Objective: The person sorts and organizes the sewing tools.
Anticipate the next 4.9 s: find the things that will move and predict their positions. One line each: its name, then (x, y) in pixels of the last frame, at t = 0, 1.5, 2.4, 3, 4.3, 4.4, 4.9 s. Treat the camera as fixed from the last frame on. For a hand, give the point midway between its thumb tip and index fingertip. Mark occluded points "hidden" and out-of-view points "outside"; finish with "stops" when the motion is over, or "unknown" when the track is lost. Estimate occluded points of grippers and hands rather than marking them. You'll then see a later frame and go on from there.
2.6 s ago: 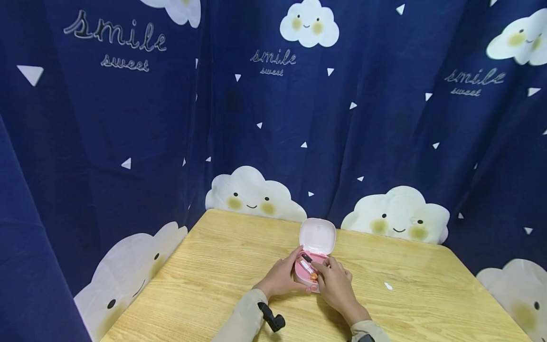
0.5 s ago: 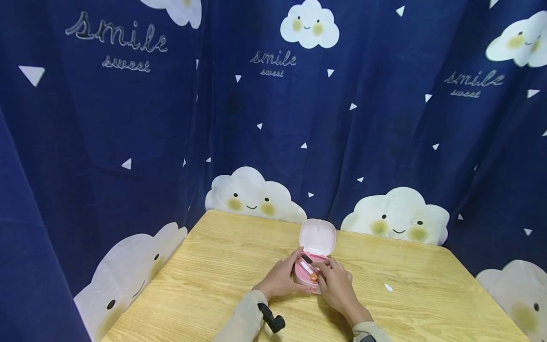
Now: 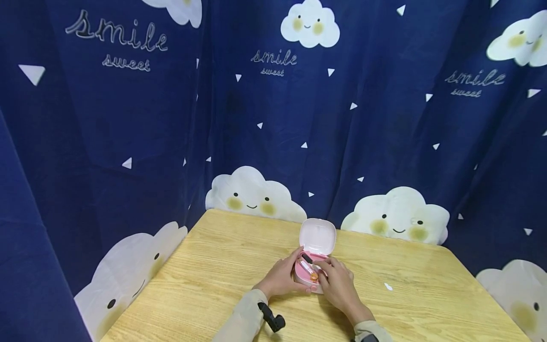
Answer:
right hand: (318, 266) (359, 257) (382, 267) (386, 276) stops

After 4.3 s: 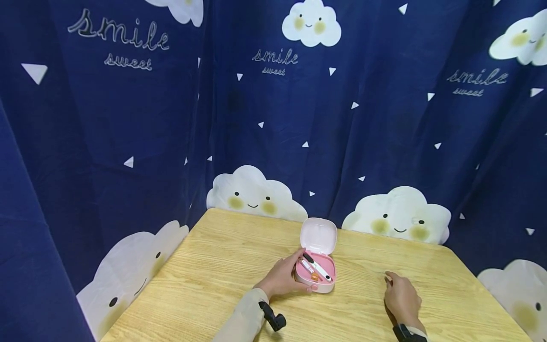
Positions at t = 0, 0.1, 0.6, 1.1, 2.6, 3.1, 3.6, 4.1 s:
right hand: (389, 277) (389, 276) (389, 275) (389, 275) (367, 266) (353, 264) (333, 263) (321, 261)

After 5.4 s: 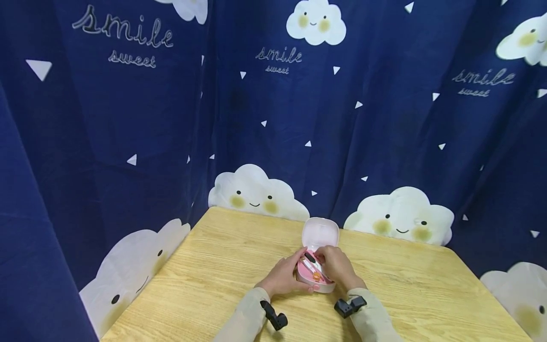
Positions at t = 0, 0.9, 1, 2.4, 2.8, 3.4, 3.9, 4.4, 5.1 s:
left hand: (313, 267) (313, 267) (313, 267) (313, 266) (310, 258) (288, 231) (303, 223) (308, 222) (311, 225)
right hand: (322, 259) (320, 258) (319, 258) (318, 256) (325, 250) (344, 235) (344, 227) stops

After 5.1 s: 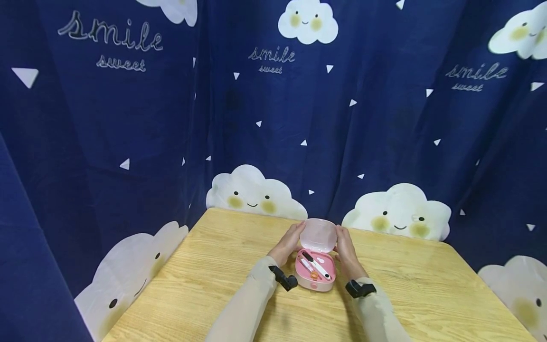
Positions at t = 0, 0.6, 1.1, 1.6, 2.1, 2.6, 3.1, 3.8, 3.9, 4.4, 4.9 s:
pink sewing box with hinged lid: (316, 258) (316, 259) (316, 260) (316, 260) (317, 262) (315, 265) (315, 267) stops
left hand: (308, 224) (308, 226) (308, 226) (312, 231) (309, 235) (309, 241) (306, 249) (305, 257) stops
right hand: (340, 225) (337, 226) (336, 228) (337, 234) (336, 239) (335, 245) (335, 253) (330, 264) (329, 264) (327, 265) (325, 265)

